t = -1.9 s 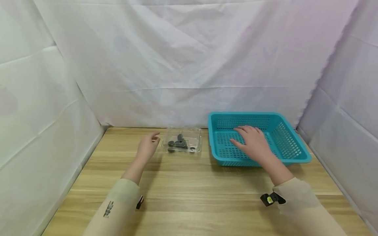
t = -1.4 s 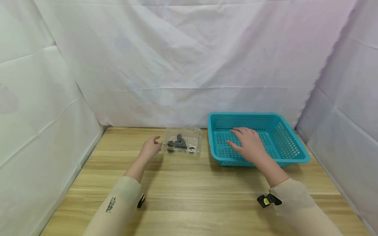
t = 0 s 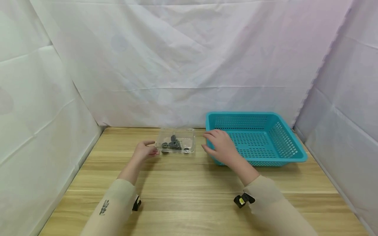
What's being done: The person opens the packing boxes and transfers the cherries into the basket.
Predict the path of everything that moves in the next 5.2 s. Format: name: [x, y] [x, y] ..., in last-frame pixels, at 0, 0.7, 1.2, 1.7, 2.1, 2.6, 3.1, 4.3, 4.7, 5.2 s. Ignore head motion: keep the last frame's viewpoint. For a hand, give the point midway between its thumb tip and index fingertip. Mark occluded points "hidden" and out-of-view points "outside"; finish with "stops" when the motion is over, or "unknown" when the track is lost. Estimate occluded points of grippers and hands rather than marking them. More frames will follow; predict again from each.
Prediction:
clear plastic cherry box: [175, 141] [171, 141] [168, 142] [167, 143] [167, 143] [168, 143] [168, 143] [170, 143] stops
left hand: [154, 146] [150, 147] [147, 149] [145, 149] [145, 148] [145, 146] [145, 146] [158, 150] [165, 152] [169, 154]
right hand: [202, 141] [185, 147] [180, 152] [177, 151] [177, 152] [177, 153] stops

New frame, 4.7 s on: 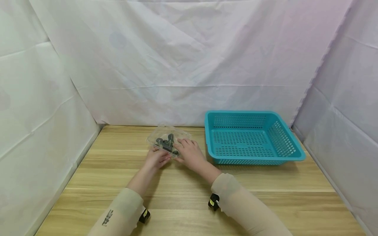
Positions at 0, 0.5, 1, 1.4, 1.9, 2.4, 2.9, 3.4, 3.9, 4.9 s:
left hand: [163, 150] [167, 153] [169, 154] [166, 155] [163, 154] [161, 155] [158, 154] [157, 152] [152, 150] [149, 147]

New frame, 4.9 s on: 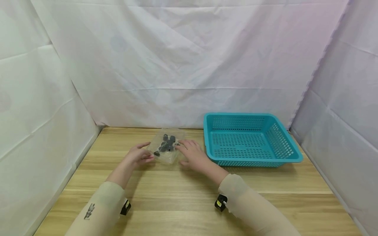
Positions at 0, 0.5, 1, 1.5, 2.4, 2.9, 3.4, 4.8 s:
clear plastic cherry box: [167, 146] [168, 147] [170, 148] [170, 150] [171, 150] [173, 149] [177, 146] [180, 143]
left hand: [149, 149] [150, 149] [152, 148] [152, 148] [151, 151] [154, 153] [157, 154] [161, 149]
right hand: [176, 154] [173, 156] [172, 158] [170, 159] [170, 158] [169, 155] [169, 153] [171, 148]

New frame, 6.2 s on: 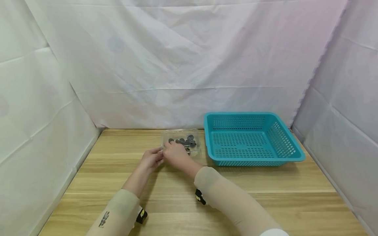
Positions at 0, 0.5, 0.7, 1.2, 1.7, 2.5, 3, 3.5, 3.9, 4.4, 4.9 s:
clear plastic cherry box: [181, 143] [180, 143] [180, 143] [180, 143] [180, 143] [177, 144] [175, 144] [172, 144] [171, 143] stops
left hand: [162, 151] [162, 152] [162, 151] [161, 152] [161, 153] [157, 153] [155, 153] [152, 152] [151, 151] [147, 150] [159, 151]
right hand: [165, 155] [164, 154] [164, 155] [164, 156] [162, 156] [163, 152] [171, 151] [178, 150] [181, 150] [185, 150] [185, 150]

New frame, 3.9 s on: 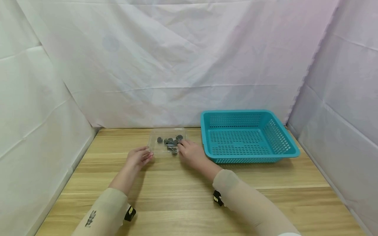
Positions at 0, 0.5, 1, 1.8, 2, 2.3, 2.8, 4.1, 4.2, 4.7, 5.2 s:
left hand: [148, 150] [144, 149] [156, 150] [173, 149] [175, 149] [175, 148] [176, 149] [175, 150] [175, 150] [167, 150] [156, 151]

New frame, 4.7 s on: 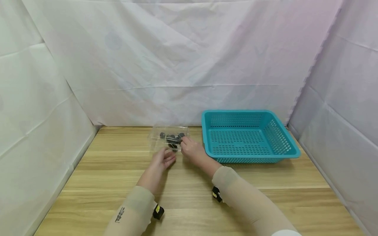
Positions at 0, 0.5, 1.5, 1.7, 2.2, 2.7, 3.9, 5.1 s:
clear plastic cherry box: [169, 138] [169, 138] [169, 139] [170, 139] [171, 138] [174, 138] [178, 139] [181, 137]
left hand: [167, 149] [156, 149] [143, 135] [145, 133] [148, 135] [150, 137] [159, 132] [162, 132]
right hand: [182, 146] [182, 146] [181, 142] [182, 138] [184, 129] [187, 128] [192, 126] [195, 120]

